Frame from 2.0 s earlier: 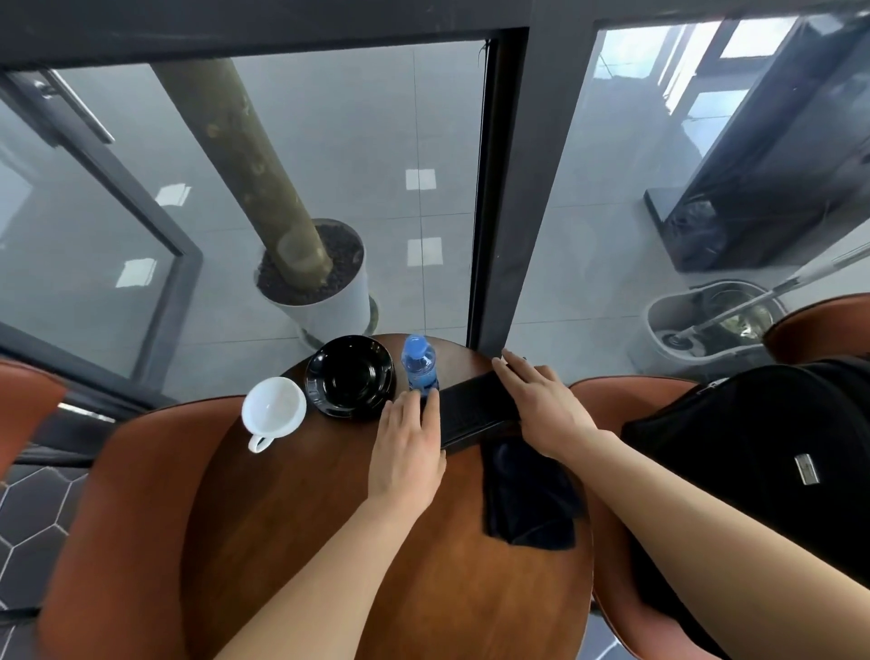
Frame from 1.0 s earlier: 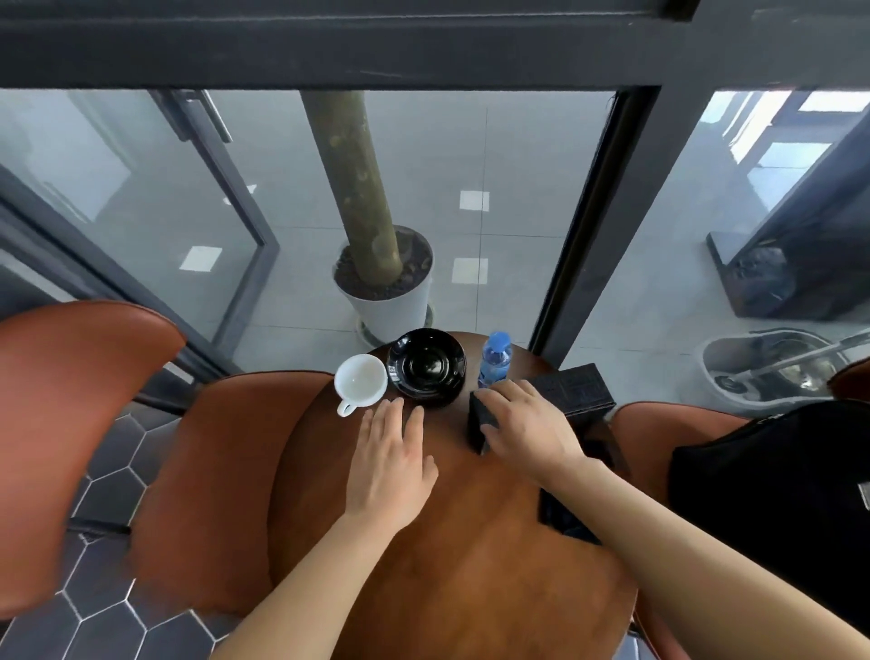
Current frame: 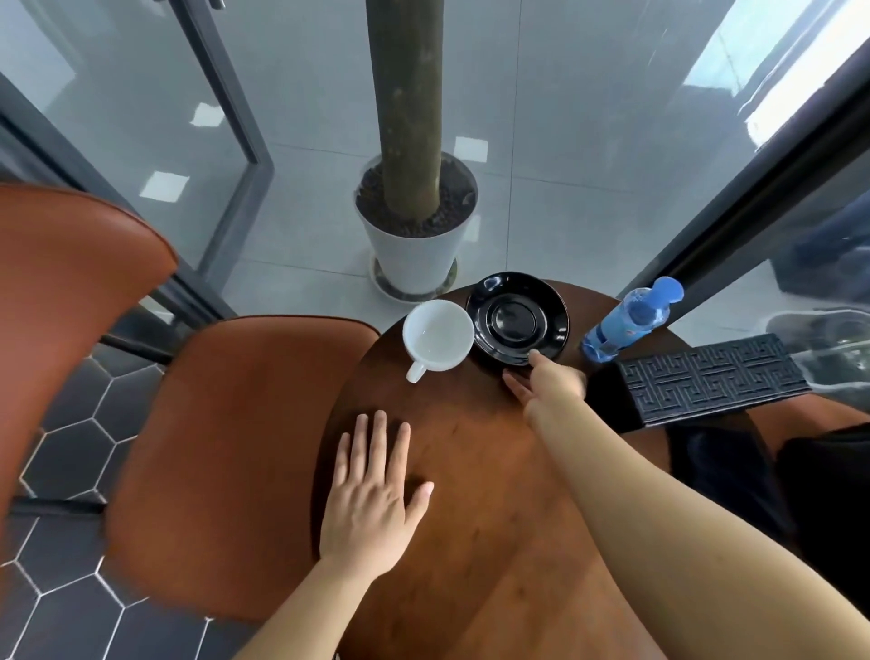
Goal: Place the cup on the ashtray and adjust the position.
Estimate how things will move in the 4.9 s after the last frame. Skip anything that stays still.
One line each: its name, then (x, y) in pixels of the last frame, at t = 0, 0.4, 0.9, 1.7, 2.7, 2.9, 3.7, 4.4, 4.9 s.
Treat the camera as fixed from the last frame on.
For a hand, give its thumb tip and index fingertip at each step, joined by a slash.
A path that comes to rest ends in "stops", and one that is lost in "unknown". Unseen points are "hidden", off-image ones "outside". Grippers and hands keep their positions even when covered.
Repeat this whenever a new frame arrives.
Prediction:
black round ashtray: (517, 318) (521, 330) (507, 360) (399, 451) (379, 438) stops
white cup: (438, 335) (438, 335) (438, 335) (438, 335) (438, 335) (438, 335) (440, 334) (368, 425) (380, 432)
left hand: (426, 483)/(397, 428) (425, 482)/(398, 428) (427, 479)/(400, 424) (334, 468)/(326, 440) (317, 462)/(311, 430) (317, 457)/(309, 436) (428, 362)/(425, 392) (355, 467)/(357, 476) (386, 483)/(385, 484)
right hand: (525, 355)/(537, 361) (529, 370)/(535, 370) (518, 415)/(516, 413) (440, 476)/(438, 471) (434, 447)/(433, 439) (456, 446)/(453, 438) (486, 441)/(499, 402) stops

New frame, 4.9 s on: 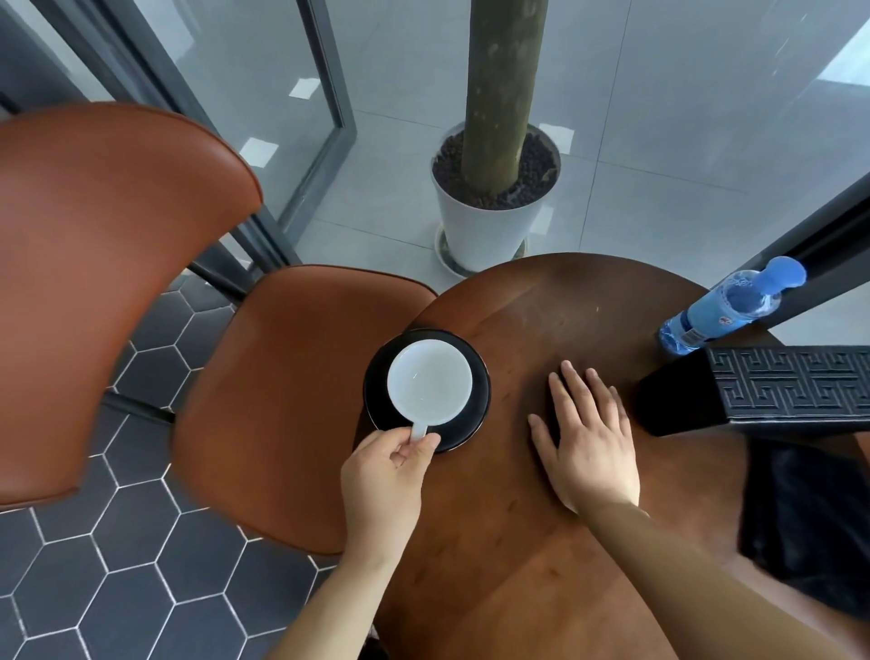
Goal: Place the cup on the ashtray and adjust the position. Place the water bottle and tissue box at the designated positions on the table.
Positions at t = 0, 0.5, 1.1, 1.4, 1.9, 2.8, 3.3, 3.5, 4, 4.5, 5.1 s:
blue-capped water bottle: (727, 308) (727, 308) (727, 308) (727, 308) (727, 308) (727, 308) (727, 308) (724, 306) (644, 289) (573, 272) (578, 270)
left hand: (429, 433)/(428, 435) (418, 479)/(391, 467) (415, 434)/(402, 433) (407, 435)/(396, 435) (406, 431)/(396, 432) (566, 470)/(557, 421) (587, 429)/(561, 378) stops
right hand: (537, 413)/(557, 377) (536, 412)/(557, 377) (536, 413)/(558, 378) (536, 413)/(558, 378) (536, 413)/(558, 378) (689, 418)/(693, 383) (740, 287)/(807, 234) (718, 300)/(771, 251) (659, 275)/(667, 235) (576, 259)/(585, 225) (699, 294)/(700, 267)

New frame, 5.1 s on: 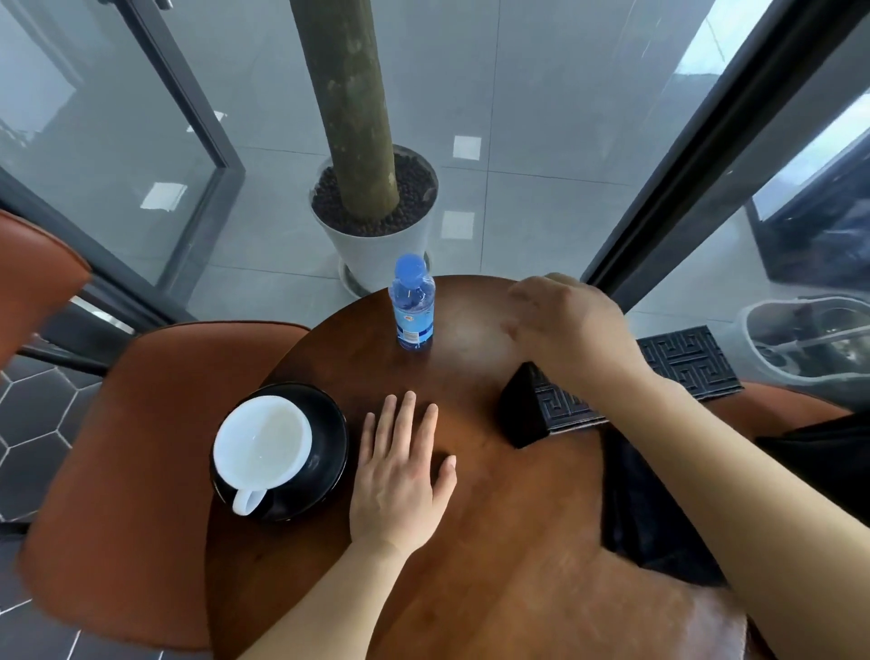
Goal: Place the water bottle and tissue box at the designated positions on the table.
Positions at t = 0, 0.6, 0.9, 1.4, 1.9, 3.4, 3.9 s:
black tissue box: (618, 386) (599, 384) (601, 383) (522, 429) (514, 416) (513, 327) (513, 324)
left hand: (447, 454)/(428, 410) (548, 463)/(504, 373) (567, 403)/(524, 359) (446, 464)/(445, 423) (451, 453)/(434, 412) (454, 357)/(433, 342) (452, 354)/(435, 340)
right hand: (507, 315)/(510, 287) (683, 365)/(702, 325) (700, 368)/(699, 354) (609, 509)/(636, 477) (604, 471)/(620, 436) (590, 351)/(600, 328) (588, 350)/(598, 326)

